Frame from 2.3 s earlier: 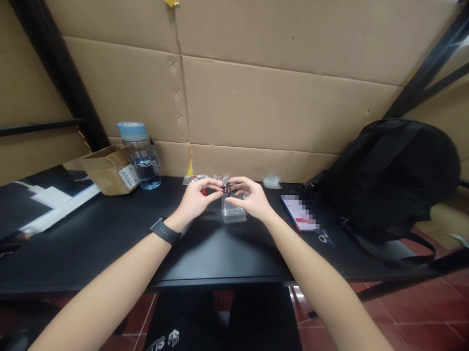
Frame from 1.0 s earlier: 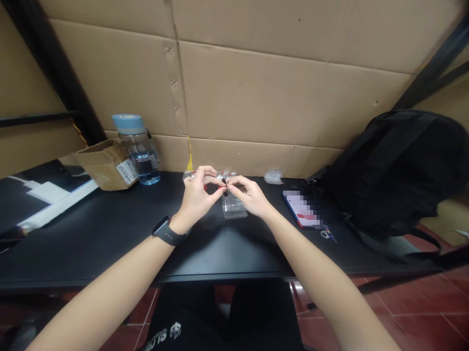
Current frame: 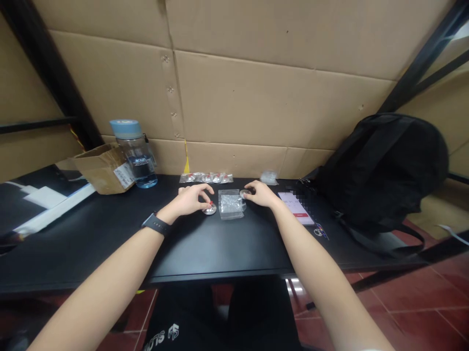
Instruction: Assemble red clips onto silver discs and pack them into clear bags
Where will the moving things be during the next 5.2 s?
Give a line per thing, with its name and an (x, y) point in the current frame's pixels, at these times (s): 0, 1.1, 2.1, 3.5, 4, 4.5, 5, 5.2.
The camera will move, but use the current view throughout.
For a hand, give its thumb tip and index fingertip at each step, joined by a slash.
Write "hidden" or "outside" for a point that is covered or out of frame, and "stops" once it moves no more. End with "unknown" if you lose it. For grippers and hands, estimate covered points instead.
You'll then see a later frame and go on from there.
silver disc: (210, 210) (212, 213) (212, 213) (212, 213) (212, 213) (214, 213) (209, 208) (215, 189)
silver disc: (245, 194) (252, 181) (224, 184) (222, 186) (227, 188) (250, 204) stops
small red clip: hidden hidden (219, 185) (221, 186) (229, 187) hidden hidden hidden
left hand: (211, 204)/(212, 195) (198, 199)/(198, 199) (218, 186)/(219, 187) (220, 186)/(218, 187) (221, 199)/(222, 198) (214, 211)/(212, 212) (213, 201)/(209, 208) (213, 188)/(212, 193)
right hand: (245, 194)/(244, 188) (243, 186)/(246, 181) (224, 195)/(225, 179) (224, 187)/(223, 188) (233, 183)/(231, 185) (253, 197)/(252, 200) (257, 204)/(254, 205) (254, 200)/(253, 203)

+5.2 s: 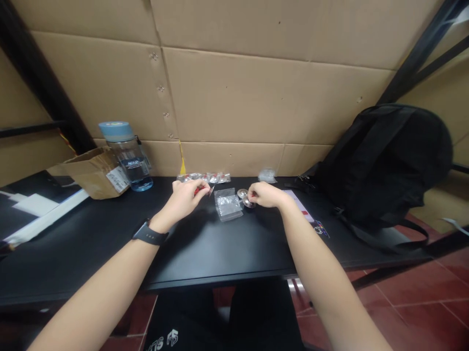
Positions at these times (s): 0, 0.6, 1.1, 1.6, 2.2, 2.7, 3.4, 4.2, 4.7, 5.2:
silver disc: (210, 190) (218, 190) (240, 191) (243, 210) (243, 211) (236, 211) (231, 202) (227, 198) (223, 199) (223, 199)
silver disc: (250, 203) (221, 192) (243, 192) hidden hidden hidden hidden hidden hidden hidden
small clear plastic bag: (228, 205) (228, 205) (228, 205) (231, 214) (231, 213) (227, 213) (230, 212) (227, 199) (223, 200) (223, 200)
left hand: (209, 189)/(208, 194) (216, 189)/(216, 189) (222, 209)/(226, 206) (221, 232)/(232, 226) (222, 240)/(236, 228) (222, 238)/(234, 228) (223, 228)/(229, 225) (220, 202)/(218, 204) (215, 202)/(217, 197) (216, 200)/(217, 188)
right hand: (252, 199)/(251, 203) (222, 190)/(221, 183) (237, 201)/(231, 191) (245, 228)/(244, 217) (244, 227)/(245, 219) (240, 222)/(238, 213) (228, 211)/(228, 200) (237, 198)/(238, 201) (230, 205)/(227, 201) (228, 199)/(227, 192)

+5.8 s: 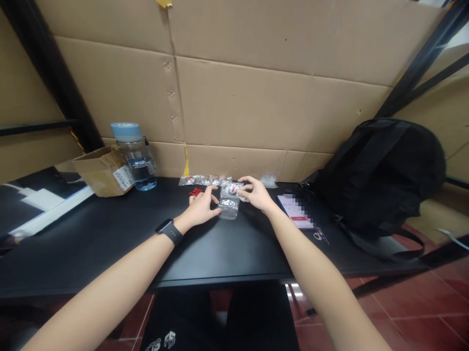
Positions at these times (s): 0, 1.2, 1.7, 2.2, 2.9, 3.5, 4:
silver disc: hidden (246, 195) (249, 189) (246, 187) (235, 189) (223, 189) (222, 191)
small red clip: hidden hidden hidden (205, 202) (212, 197) (219, 191) (220, 192)
left hand: (220, 210)/(219, 191) (220, 212)/(223, 209) (197, 198)/(199, 195) (204, 201)/(203, 202) (206, 201)/(205, 204) (219, 191)/(215, 188) (217, 191)/(217, 184)
right hand: (238, 192)/(239, 183) (243, 201)/(242, 195) (244, 195)/(245, 186) (243, 193)/(243, 183) (233, 197)/(231, 185) (227, 198)/(226, 180) (225, 203)/(224, 181)

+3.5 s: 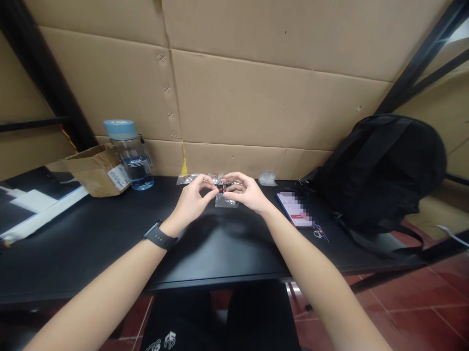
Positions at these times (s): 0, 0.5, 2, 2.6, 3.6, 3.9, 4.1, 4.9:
silver disc: (223, 188) (220, 190) (222, 188) (226, 212) (225, 228) stops
silver disc: (245, 195) (245, 195) (245, 195) (245, 195) (245, 195) (246, 193) (247, 190) (238, 184)
small red clip: (218, 190) (218, 191) (221, 188) (227, 209) (225, 225) stops
left hand: (218, 190)/(214, 186) (216, 190)/(216, 183) (219, 190)/(215, 176) (193, 189)/(199, 178) (194, 196)/(198, 188) (196, 196)/(199, 187) (196, 195)/(199, 188) (208, 189)/(207, 180)
right hand: (226, 197)/(225, 179) (224, 202)/(223, 180) (222, 190)/(224, 193) (228, 207)/(228, 208) (244, 199)/(241, 190) (243, 199)/(241, 190) (244, 196)/(241, 187) (234, 191)/(233, 180)

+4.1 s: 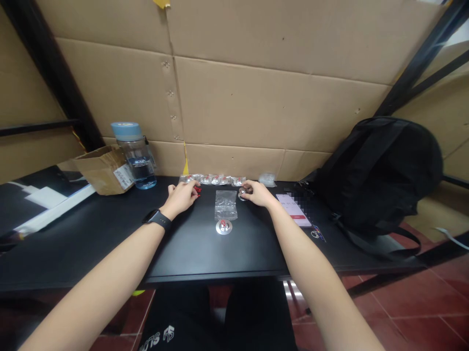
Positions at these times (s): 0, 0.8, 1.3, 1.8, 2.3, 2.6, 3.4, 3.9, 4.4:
silver disc: (224, 227) (224, 227) (224, 227) (224, 227) (224, 227) (224, 227) (222, 228) (220, 197) (220, 192)
silver disc: (245, 190) (236, 184) (228, 183) (216, 185) (217, 186) (218, 186) (229, 212) (222, 195) (222, 192)
small red clip: hidden (205, 187) (212, 186) (213, 186) (215, 188) (217, 189) hidden hidden hidden
left hand: (196, 195)/(199, 187) (207, 189)/(207, 180) (214, 187)/(211, 181) (213, 187)/(212, 180) (214, 188)/(211, 181) (216, 189)/(213, 182) (212, 194)/(215, 180) (216, 190)/(214, 179) (217, 190)/(215, 180)
right hand: (243, 196)/(241, 188) (233, 191)/(233, 180) (226, 188)/(228, 177) (216, 197)/(220, 182) (219, 187)/(218, 190) (219, 189)/(218, 191) (226, 224)/(220, 215) (224, 197)/(223, 198) (222, 190)/(220, 186)

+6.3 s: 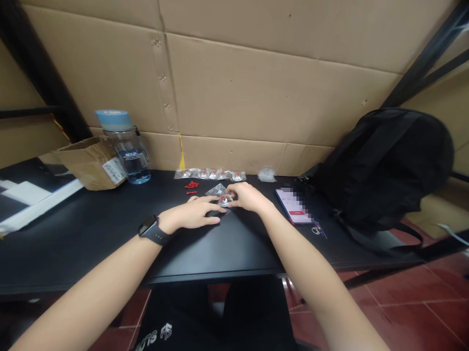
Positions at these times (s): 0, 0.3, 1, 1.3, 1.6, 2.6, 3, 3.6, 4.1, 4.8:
silver disc: (228, 198) (227, 197) (223, 195) (220, 195) (220, 196) (220, 198) (220, 195) (234, 180) hidden hidden
small clear plastic bag: (218, 195) (217, 193) (219, 201) (219, 203) (222, 200) (220, 198) (220, 195) (233, 181) (235, 173) (237, 175)
left hand: (219, 221)/(227, 213) (219, 220)/(228, 207) (215, 210)/(214, 213) (206, 201)/(217, 198) (213, 206)/(214, 204) (211, 203)/(219, 185) (211, 196)/(213, 180) (209, 196)/(212, 183) (187, 181)/(189, 175) (198, 194)/(197, 198)
right hand: (230, 206)/(228, 197) (229, 204)/(229, 198) (221, 201)/(222, 194) (231, 204)/(224, 199) (229, 202)/(227, 202) (221, 206)/(219, 196) (224, 201)/(223, 188) (239, 185)/(240, 175) (239, 173)/(240, 166) (239, 197)/(238, 188)

